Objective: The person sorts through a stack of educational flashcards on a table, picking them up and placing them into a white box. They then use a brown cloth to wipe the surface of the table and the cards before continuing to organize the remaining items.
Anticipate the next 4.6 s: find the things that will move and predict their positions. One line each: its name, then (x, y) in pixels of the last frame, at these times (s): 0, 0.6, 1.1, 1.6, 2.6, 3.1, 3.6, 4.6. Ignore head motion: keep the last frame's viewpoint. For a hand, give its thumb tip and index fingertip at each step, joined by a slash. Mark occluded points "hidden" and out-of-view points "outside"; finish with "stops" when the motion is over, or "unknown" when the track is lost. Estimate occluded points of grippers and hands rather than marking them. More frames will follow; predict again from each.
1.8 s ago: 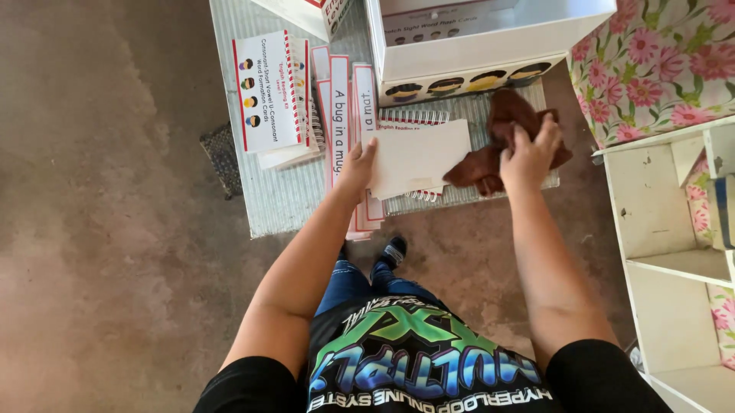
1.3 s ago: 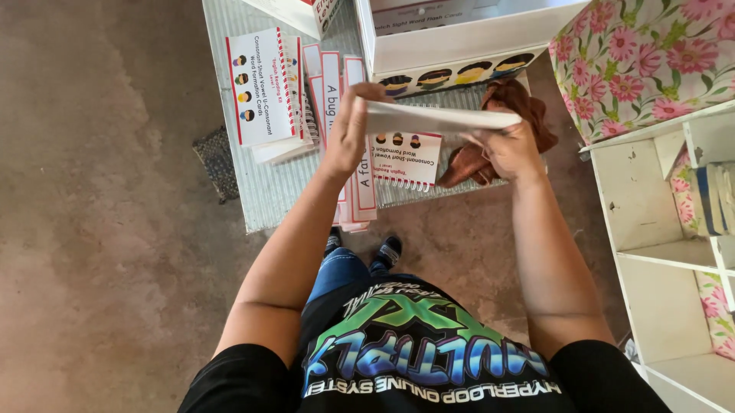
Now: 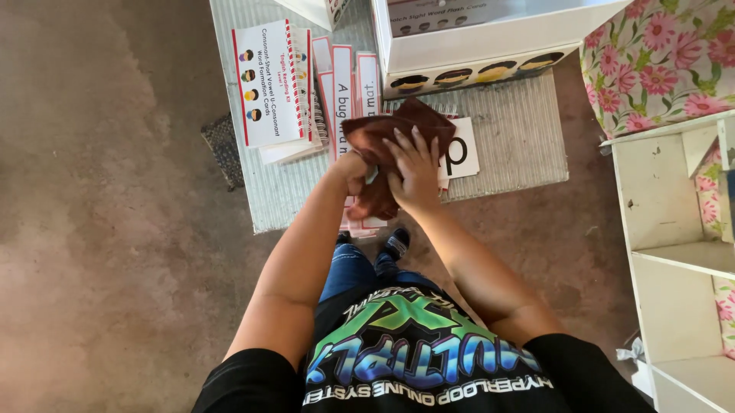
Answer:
brown cloth: (396, 143) (453, 156) (398, 155) (502, 148) (471, 121) stops
stack of white "map" flashcards: (442, 153) (415, 155) (437, 157) (426, 152) outside outside outside outside
left hand: (380, 152)/(373, 143) (384, 144)/(383, 145) (397, 140)/(382, 156) (397, 148)/(393, 145) outside outside outside outside
right hand: (390, 169)/(384, 140) (460, 139)/(467, 139) (410, 157)/(404, 133) (510, 148)/(525, 127) outside (467, 21)/outside (462, 5)/outside (467, 8)/outside

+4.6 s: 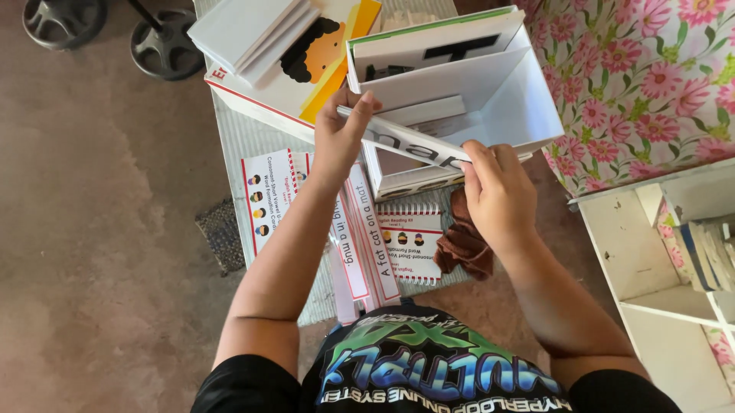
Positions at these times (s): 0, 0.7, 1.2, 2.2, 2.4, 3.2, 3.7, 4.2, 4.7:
stack of white "map" flashcards: (408, 140) (444, 26) (436, 48) (423, 95) (424, 93) (428, 81) (452, 85) (437, 85) (426, 80)
left hand: (373, 96)/(374, 107) (371, 39)/(387, 28) (374, 63)/(390, 59) (410, 167)/(396, 157) (399, 170)/(397, 156) (398, 164)/(397, 152) (414, 142)/(408, 136) (418, 154)/(408, 139) (414, 161)/(393, 151)
right hand: (463, 165)/(464, 146) (492, 9)/(495, 5) (488, 51)/(478, 43) (468, 72)/(468, 78) (467, 70)/(467, 75) (484, 66)/(481, 60) (510, 68)/(493, 63) (501, 65)/(488, 60) (491, 65)/(474, 57)

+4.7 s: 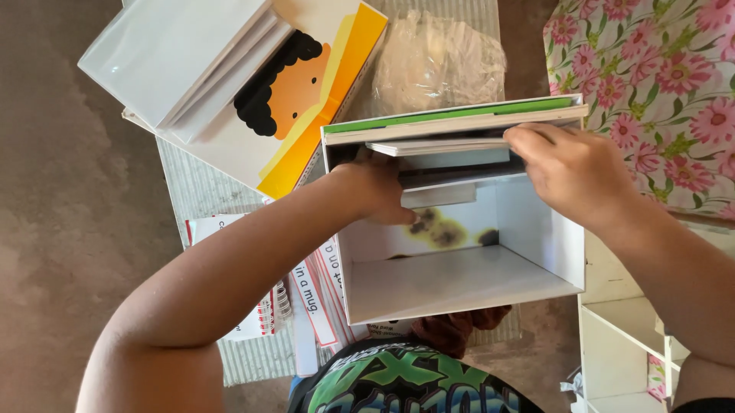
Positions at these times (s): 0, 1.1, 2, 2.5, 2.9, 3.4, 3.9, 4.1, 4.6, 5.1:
brown cloth: (455, 328) (455, 328) (455, 328) (455, 328) (455, 328) (455, 328) (455, 328) (473, 351) (476, 357) outside
stack of white "map" flashcards: (446, 147) (413, 152) (435, 143) (434, 153) (436, 154) (454, 153) hidden hidden hidden hidden
"A bug in a mug" sentence strip: (304, 281) (304, 281) (304, 281) (304, 281) (304, 281) (304, 281) (304, 281) (304, 281) (315, 254) (329, 242)
"A fat cat on a mat" sentence strip: (334, 270) (334, 270) (334, 270) (334, 270) (334, 270) (334, 270) (334, 270) (334, 270) (355, 262) (370, 267)
left hand: (411, 219)/(390, 185) (352, 147)/(356, 154) (367, 182)/(358, 176) (383, 187)/(369, 187) (402, 209)/(382, 191) (412, 185)/(404, 167) (274, 271)/(288, 262) (304, 292)/(313, 272) (390, 319)/(382, 279) (373, 309)/(379, 276)
right hand: (533, 145)/(514, 133) (462, 141)/(463, 148) (532, 167)/(497, 136) (474, 208)/(494, 174) (462, 208)/(474, 143) (495, 215)/(496, 141) (506, 297)/(543, 273) (461, 290)/(493, 261) (499, 281)/(526, 261) (528, 409)/(506, 381)

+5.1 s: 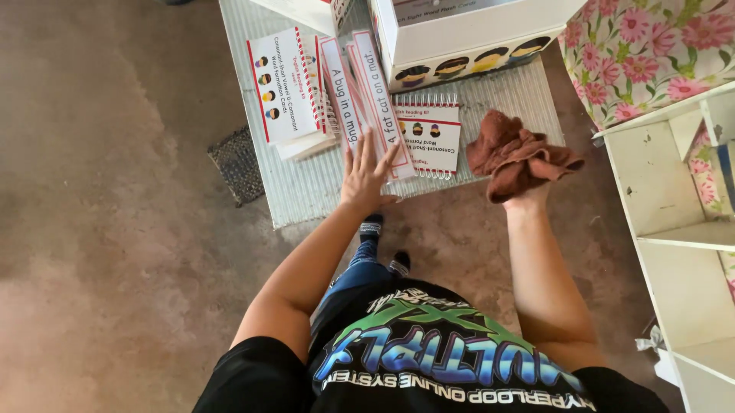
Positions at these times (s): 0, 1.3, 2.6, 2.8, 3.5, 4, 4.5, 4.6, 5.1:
brown cloth: (519, 157) (493, 189) (493, 161) (511, 158) (559, 131) (449, 187) (498, 200) (515, 193) (426, 117)
"A bug in a mug" sentence strip: (343, 106) (372, 127) (433, 177) (436, 177) (425, 200) (428, 140) (408, 111) (375, 91) (385, 48)
left hand: (393, 198)/(393, 139) (355, 179)/(353, 174) (375, 225)/(378, 210) (371, 214)/(376, 200) (447, 168)/(437, 154) (445, 125)/(433, 120) (369, 68)/(362, 56) (337, 47)/(329, 24) (365, 6)/outside
right hand: (540, 144)/(520, 154) (488, 161)/(483, 173) (478, 134)/(480, 111) (485, 132)/(495, 101) (500, 102)/(516, 63) (427, 174)/(440, 146) (491, 194)/(504, 163) (517, 187)/(524, 154) (439, 136)/(454, 83)

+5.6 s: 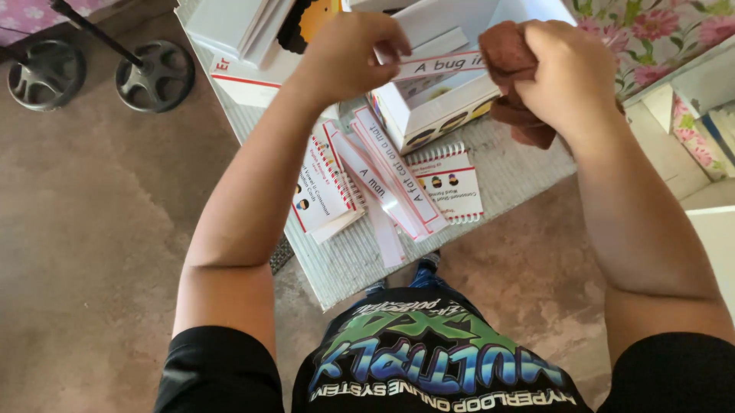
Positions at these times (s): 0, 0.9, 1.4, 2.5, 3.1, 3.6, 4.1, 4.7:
brown cloth: (517, 80) (587, 65) (588, 61) (586, 64) (577, 74) (588, 66) (586, 72) (585, 79)
"A bug in a mug" sentence strip: (454, 64) outside outside outside outside outside (447, 39) (452, 71)
left hand: (390, 67)/(401, 57) outside outside outside/(367, 1) outside outside (413, 24)/(410, 27) (419, 49)/(416, 52)
right hand: (523, 76)/(525, 49) (586, 56)/(608, 25) (590, 54)/(612, 20) (590, 58)/(602, 35) (580, 67)/(597, 44) (592, 61)/(611, 34) (590, 67)/(613, 35) (590, 74)/(611, 46)

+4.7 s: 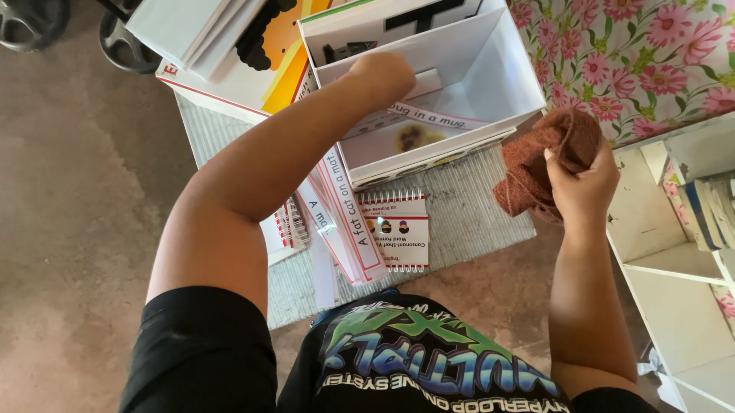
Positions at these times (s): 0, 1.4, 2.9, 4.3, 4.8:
brown cloth: (547, 161) (479, 208) (570, 241) (463, 229) (417, 231)
"A bug in a mug" sentence strip: (423, 116) (458, 178) (473, 226) (492, 269) (492, 269)
"A fat cat on a mat" sentence strip: (348, 206) (348, 206) (348, 206) (328, 211) (330, 228)
left hand: (391, 89)/(388, 90) (402, 163)/(409, 153) (462, 231)/(466, 219) (346, 240)/(324, 234) (329, 255)/(325, 259)
right hand: (552, 156)/(577, 133) (507, 190)/(478, 178) (561, 239)/(553, 236) (469, 212)/(454, 211) (421, 216)/(405, 215)

